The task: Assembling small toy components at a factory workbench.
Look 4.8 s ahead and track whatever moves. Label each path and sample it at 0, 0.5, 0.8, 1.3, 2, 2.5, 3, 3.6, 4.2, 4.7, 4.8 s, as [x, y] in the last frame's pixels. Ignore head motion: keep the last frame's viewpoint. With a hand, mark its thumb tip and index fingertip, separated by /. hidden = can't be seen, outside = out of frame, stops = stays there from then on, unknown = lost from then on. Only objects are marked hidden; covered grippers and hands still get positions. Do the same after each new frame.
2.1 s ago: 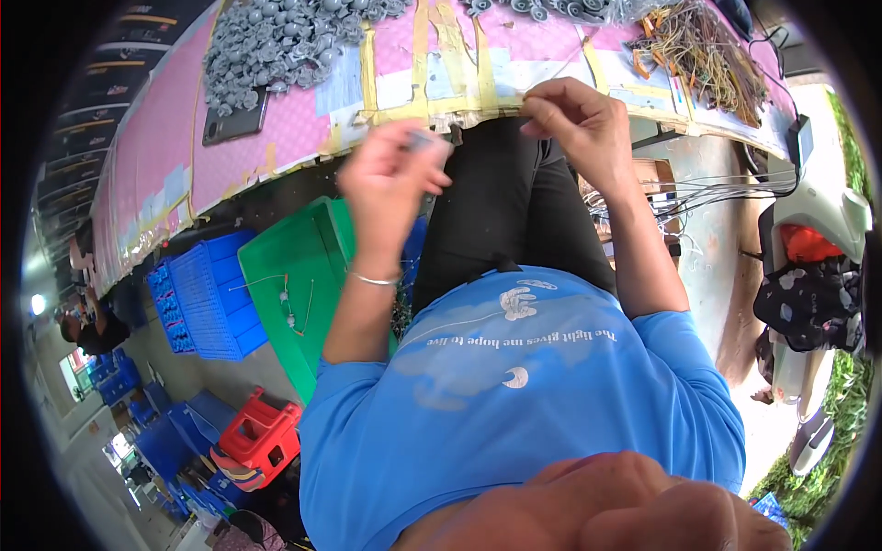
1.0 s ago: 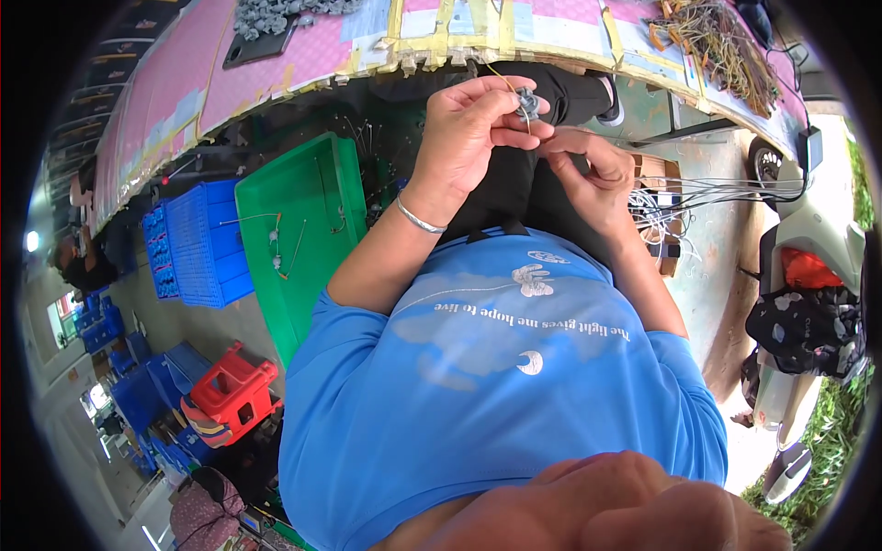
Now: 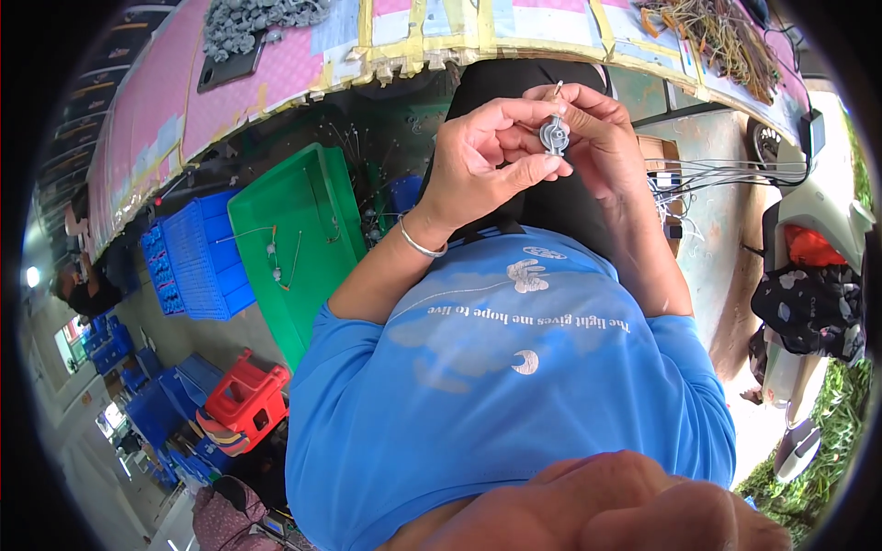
gray plastic toy housing 1: [554, 135] [503, 131] [509, 143] [509, 108] [519, 121] [538, 119] [542, 106] [527, 141] [508, 148] [481, 133] [467, 131]
thin pull cord with rubber band 1: [558, 156] [525, 153] [529, 159] [530, 136] [538, 151] hidden hidden [519, 187] [513, 178] [473, 174] [455, 178]
gray domed plastic cap 1: hidden hidden hidden outside [531, 117] [543, 114] [545, 103] [531, 139] [512, 147] [484, 133] [471, 130]
left hand: [552, 158]/[556, 119] [506, 151]/[509, 110] [508, 159]/[510, 121] [511, 131]/[502, 90] [520, 144]/[514, 99] [528, 137]/[537, 92] [541, 138]/[540, 81] [514, 164]/[509, 139] [495, 166]/[491, 143] [461, 153]/[453, 131] [456, 152]/[449, 131]
right hand: [562, 104]/[555, 103] outside outside outside [541, 134]/[537, 116] [561, 113]/[547, 93] [564, 101]/[527, 86] [547, 145]/[534, 121] [524, 157]/[513, 132] [516, 117]/[492, 108] [520, 109]/[496, 101]

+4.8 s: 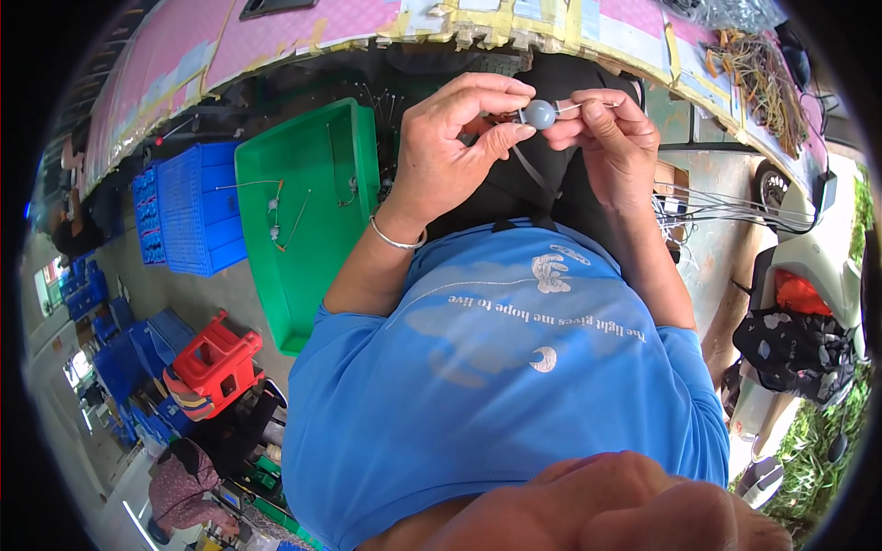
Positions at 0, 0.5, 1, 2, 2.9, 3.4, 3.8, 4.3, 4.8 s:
gray plastic toy housing 1: [537, 114] [344, 116] [318, 139] [280, 178] stops
thin pull cord with rubber band 1: [521, 156] [383, 168] [332, 172] [252, 186] stops
gray domed plastic cap 1: [542, 114] [348, 114] [321, 137] [280, 178] stops
gray plastic toy housing 2: hidden hidden hidden [540, 1] [572, 106] [573, 111] [604, 156] [614, 135] [562, 129]
thin pull cord with rubber band 2: hidden hidden [714, 68] [628, 94] [584, 125] [567, 132] [598, 170] [613, 157] [600, 162]
left hand: [529, 131]/[529, 108] [346, 136]/[335, 116] [386, 56]/[368, 30] [547, 10]/outside [571, 117]/[578, 87] [564, 97]/[581, 91] [599, 140]/[612, 136] [611, 160]/[617, 116] [564, 150]/[568, 111]
right hand: [594, 107]/[573, 94] [564, 106]/[548, 91] [702, 74]/[713, 73] [634, 101]/[640, 91] [602, 119]/[596, 120] [590, 144]/[590, 128] [632, 120]/[613, 117] [612, 105]/[602, 103] outside

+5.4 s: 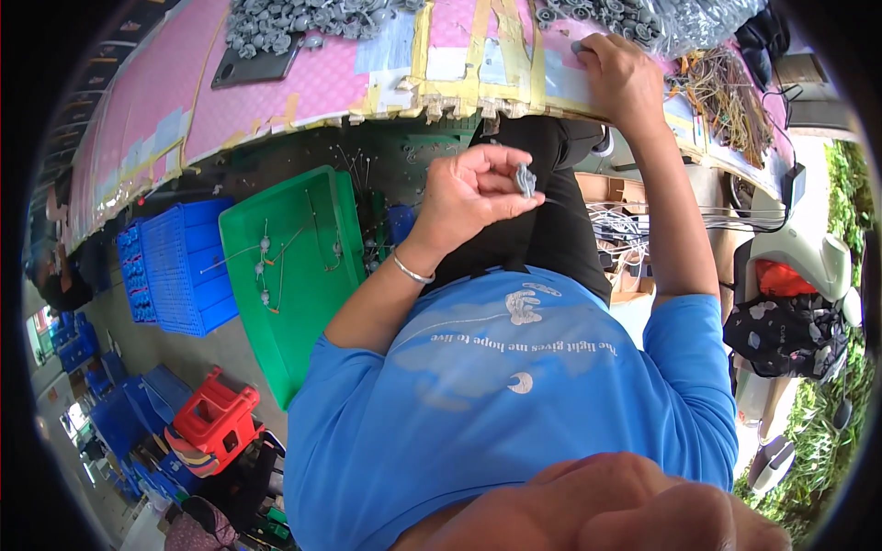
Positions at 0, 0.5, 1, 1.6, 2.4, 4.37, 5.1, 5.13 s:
gray plastic toy housing 2: [525, 179] [524, 160] [532, 172] [555, 158] [480, 169] hidden [280, 192] [280, 192]
thin pull cord with rubber band 2: hidden hidden hidden [554, 129] [510, 174] hidden hidden hidden
gray domed plastic cap 2: [579, 47] [537, 159] [540, 170] [558, 155] [484, 167] hidden [280, 192] [280, 192]
gray plastic toy housing 3: hidden hidden hidden hidden hidden outside [546, 148] [546, 152]
thin pull cord with rubber band 3: hidden hidden hidden hidden hidden [635, 102] [550, 168] [549, 171]
left hand: [529, 199]/[527, 162] [527, 185]/[524, 140] [533, 188]/[545, 158] [568, 196]/[563, 145] [475, 207]/[468, 189] [429, 4]/outside [544, 168]/[555, 131] [544, 166]/[554, 130]
right hand: [582, 57]/[582, 48] [551, 176]/[544, 153] [552, 184]/[545, 169] [583, 159]/[557, 152] [532, 172]/[517, 166] [630, 112]/[639, 103] [574, 177]/[565, 166] [573, 179]/[564, 168]

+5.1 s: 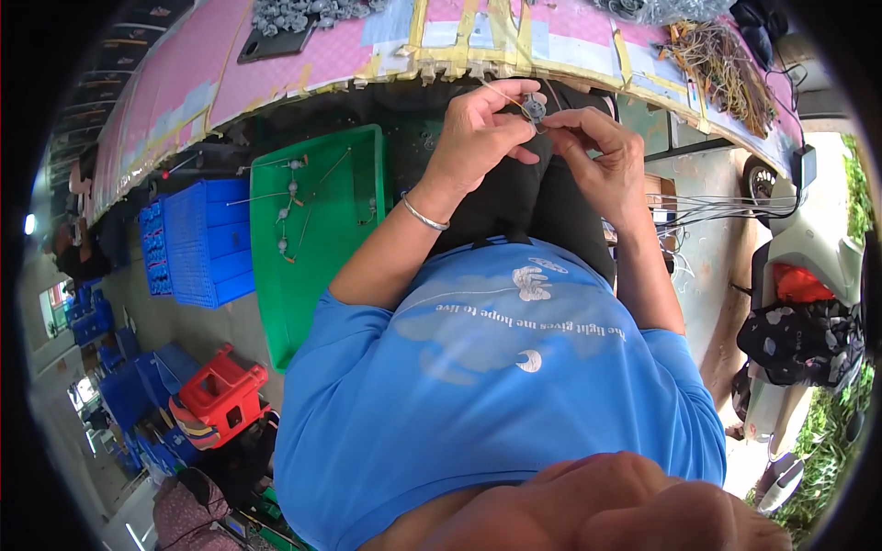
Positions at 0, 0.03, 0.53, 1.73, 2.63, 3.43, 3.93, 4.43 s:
gray plastic toy housing 3: [533, 109] [533, 111] [536, 123] [531, 144] [531, 169] [539, 133] [542, 137] [572, 136]
thin pull cord with rubber band 3: [537, 127] [537, 129] [536, 145] [545, 171] [559, 204] [537, 141] [520, 99] [571, 96]
gray domed plastic cap 3: hidden hidden hidden hidden hidden [552, 130] [550, 136] [574, 133]
left hand: [532, 125]/[542, 94] [531, 123]/[541, 93] [524, 116]/[543, 104] [532, 165]/[537, 129] [532, 192]/[536, 156] [545, 156]/[540, 115] [542, 153]/[551, 117] [565, 159]/[569, 107]
right hand: [562, 134]/[552, 123] [560, 136]/[551, 125] [554, 145]/[563, 121] [557, 45]/[554, 33] [603, 35]/[609, 28] [565, 145]/[559, 123] [560, 145]/[553, 133] [588, 131]/[560, 116]

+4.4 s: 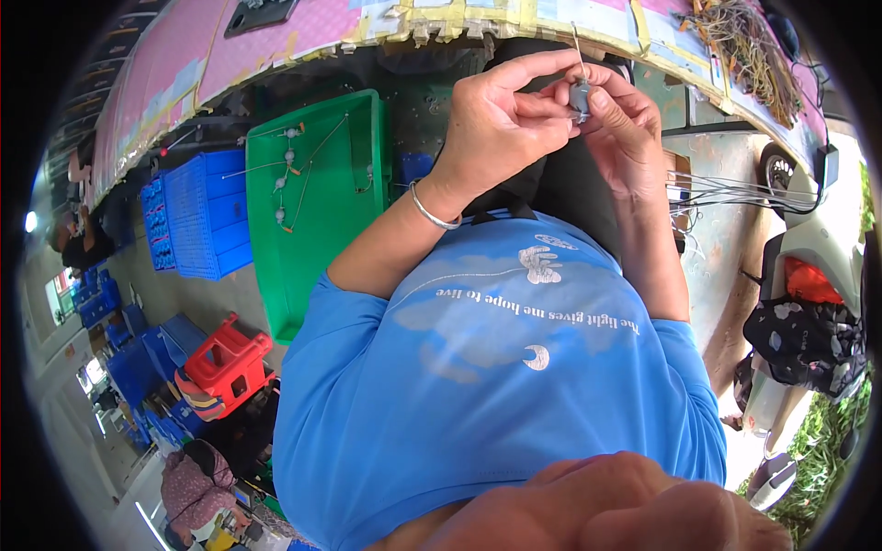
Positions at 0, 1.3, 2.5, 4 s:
gray plastic toy housing 3: [579, 99] hidden hidden [310, 163]
thin pull cord with rubber band 3: [579, 55] hidden hidden [329, 135]
gray domed plastic cap 3: [582, 96] hidden hidden [310, 163]
gray plastic toy housing 4: hidden hidden outside [566, 141]
thin pull cord with rubber band 4: hidden hidden [579, 59] [566, 188]
left hand: [570, 124]/[576, 67] [310, 82]/[294, 67] outside [558, 127]/[577, 119]
right hand: [597, 95]/[566, 76] [513, 107]/[502, 98] [578, 66]/[583, 62] [579, 103]/[559, 96]

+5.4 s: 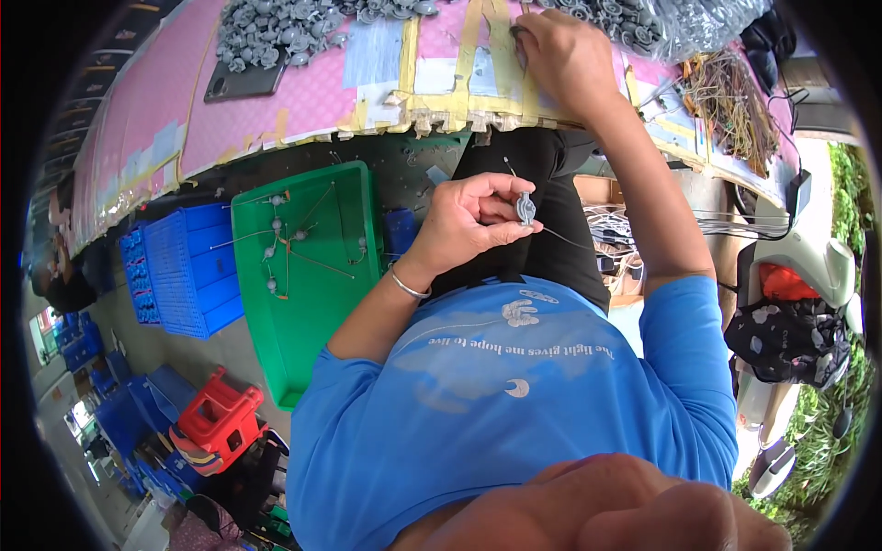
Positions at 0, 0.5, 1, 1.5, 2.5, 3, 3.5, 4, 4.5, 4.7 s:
gray plastic toy housing 4: [525, 208] [499, 163] [512, 183] [549, 185] [445, 179] [385, 203] [337, 224] [300, 244] stops
thin pull cord with rubber band 4: [554, 234] [519, 189] [475, 141] [539, 133] [471, 263] [421, 262] [375, 261] [334, 261] stops
gray domed plastic cap 4: [520, 37] [511, 131] [521, 183] [553, 184] [448, 180] [386, 203] [337, 225] [300, 244] stops
gray plastic toy housing 5: hidden hidden hidden hidden hidden hidden hidden [551, 165] [548, 176] [535, 177]
thin pull cord with rubber band 5: hidden hidden hidden hidden hidden [643, 104] [612, 126] [619, 136] [556, 191] [548, 200]
left hand: [527, 231]/[529, 191] [506, 189]/[496, 146] [515, 205]/[519, 172] [544, 211]/[553, 169] [434, 217]/[422, 199] [380, 127]/[361, 103] outside [560, 173]/[559, 144] [543, 194]/[552, 156] [535, 183]/[539, 156]
right hand: [523, 35]/[531, 34] [525, 147]/[520, 125] [533, 202]/[528, 181] [571, 189]/[551, 167] [550, 179]/[540, 162] [625, 107]/[638, 102] [600, 131]/[620, 127] [622, 141]/[611, 138] [559, 196]/[555, 194] [559, 205]/[555, 201]

